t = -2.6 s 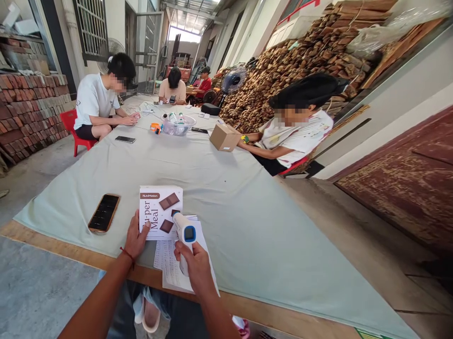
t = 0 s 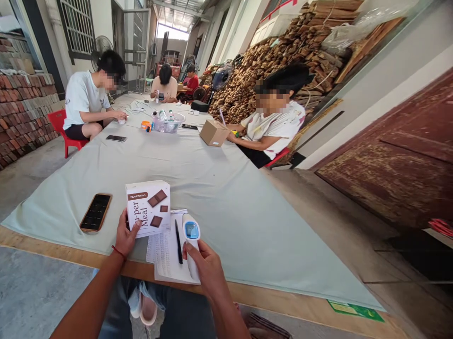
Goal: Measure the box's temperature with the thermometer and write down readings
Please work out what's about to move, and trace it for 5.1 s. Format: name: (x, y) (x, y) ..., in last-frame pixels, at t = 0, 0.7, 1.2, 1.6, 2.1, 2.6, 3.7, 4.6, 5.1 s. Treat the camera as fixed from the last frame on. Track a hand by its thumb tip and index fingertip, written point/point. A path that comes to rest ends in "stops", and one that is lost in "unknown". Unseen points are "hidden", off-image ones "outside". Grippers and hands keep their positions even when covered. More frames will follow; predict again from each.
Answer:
white Super Meal box: (149, 209) (135, 189) (140, 195) stops
white and blue infrared thermometer: (191, 235) (209, 239) (205, 235) (205, 235) (207, 242) stops
black pen: (178, 241) (178, 241) (178, 241) (178, 241) (179, 236) (196, 248) (196, 245) stops
left hand: (139, 221)/(131, 208) (136, 204)/(121, 194) (158, 229)/(156, 222) (166, 251)/(164, 234) (166, 253)/(164, 234) (167, 253)/(164, 235) (168, 254)/(169, 241) stops
right hand: (185, 241)/(186, 250) (203, 244)/(206, 236) (202, 242)/(206, 236) (201, 237)/(210, 230) (180, 236)/(178, 225) (188, 238)/(182, 234) (179, 240)/(178, 241) stops

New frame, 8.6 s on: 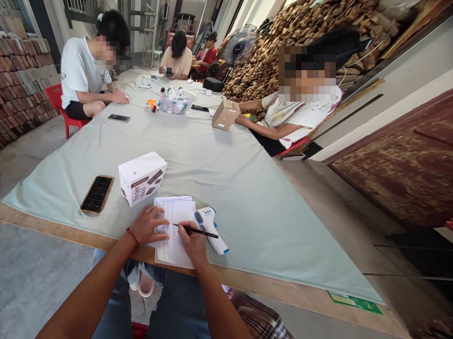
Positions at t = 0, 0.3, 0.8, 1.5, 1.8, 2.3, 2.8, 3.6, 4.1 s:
white and blue infrared thermometer: (211, 229) (211, 229) (211, 229) (211, 229) (211, 229) (211, 229) (211, 229) (211, 229) (206, 221)
black pen: (197, 231) (199, 231) (198, 231) (199, 230) (199, 231) (200, 231) (200, 231) (181, 230) (180, 225)
right hand: (180, 226)/(179, 227) (181, 225)/(180, 226) (180, 225)/(179, 226) (180, 225)/(179, 226) (180, 226)/(179, 227) (182, 225)/(180, 226) (181, 225)/(180, 227) (190, 229)/(179, 212) (202, 226)/(208, 221)

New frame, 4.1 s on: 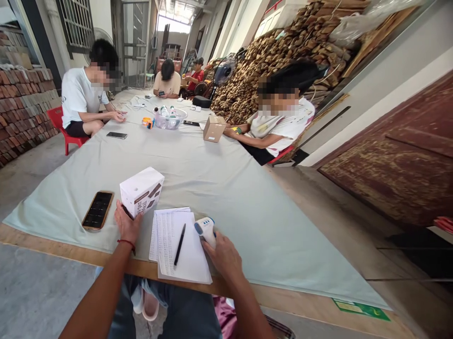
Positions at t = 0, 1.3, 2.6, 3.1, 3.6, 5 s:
white Super Meal box: (142, 192) (148, 199) (148, 199) (147, 199) (148, 199) (145, 181)
white and blue infrared thermometer: (207, 233) (163, 221) (163, 221) (172, 220) (178, 217) (214, 228)
left hand: (142, 213)/(123, 198) (138, 213)/(134, 205) (139, 213)/(133, 204) (139, 213)/(133, 204) (139, 213)/(133, 204) (141, 204)/(124, 190)
right hand: (204, 239)/(210, 233) (159, 227)/(159, 237) (159, 226)/(161, 239) (166, 226)/(168, 239) (174, 222)/(174, 235) (209, 238)/(215, 228)

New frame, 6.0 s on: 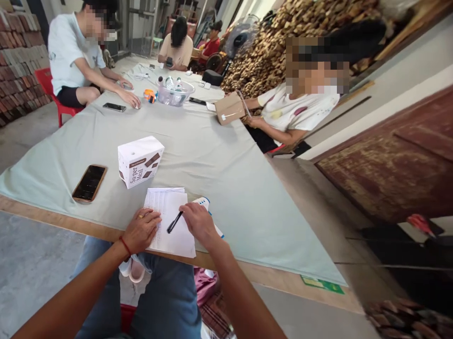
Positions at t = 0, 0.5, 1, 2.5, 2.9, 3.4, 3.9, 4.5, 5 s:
black pen: (175, 221) (191, 220) (184, 219) (184, 220) (185, 219) stops
right hand: (184, 213)/(179, 214) (173, 214)/(173, 214) (170, 217)/(170, 218) stops

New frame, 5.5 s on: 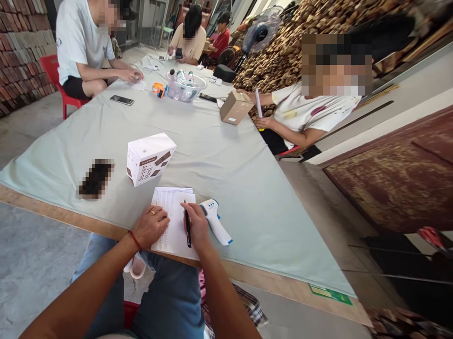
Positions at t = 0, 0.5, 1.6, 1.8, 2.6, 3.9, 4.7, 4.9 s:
white Super Meal box: (150, 159) (150, 159) (151, 168) (151, 170) (151, 170) (154, 169) (157, 155) (157, 155)
white and blue infrared thermometer: (215, 220) (215, 220) (181, 205) (169, 198) (165, 194) (172, 196) (212, 211) (211, 211)
black pen: (188, 226) (173, 215) stops
right hand: (187, 213)/(179, 205) (194, 212)/(190, 202) (177, 207)/(169, 209) (162, 204)/(163, 210) (158, 197)/(159, 206) (167, 204)/(164, 204) (205, 218)/(210, 210) (210, 219)/(216, 211)

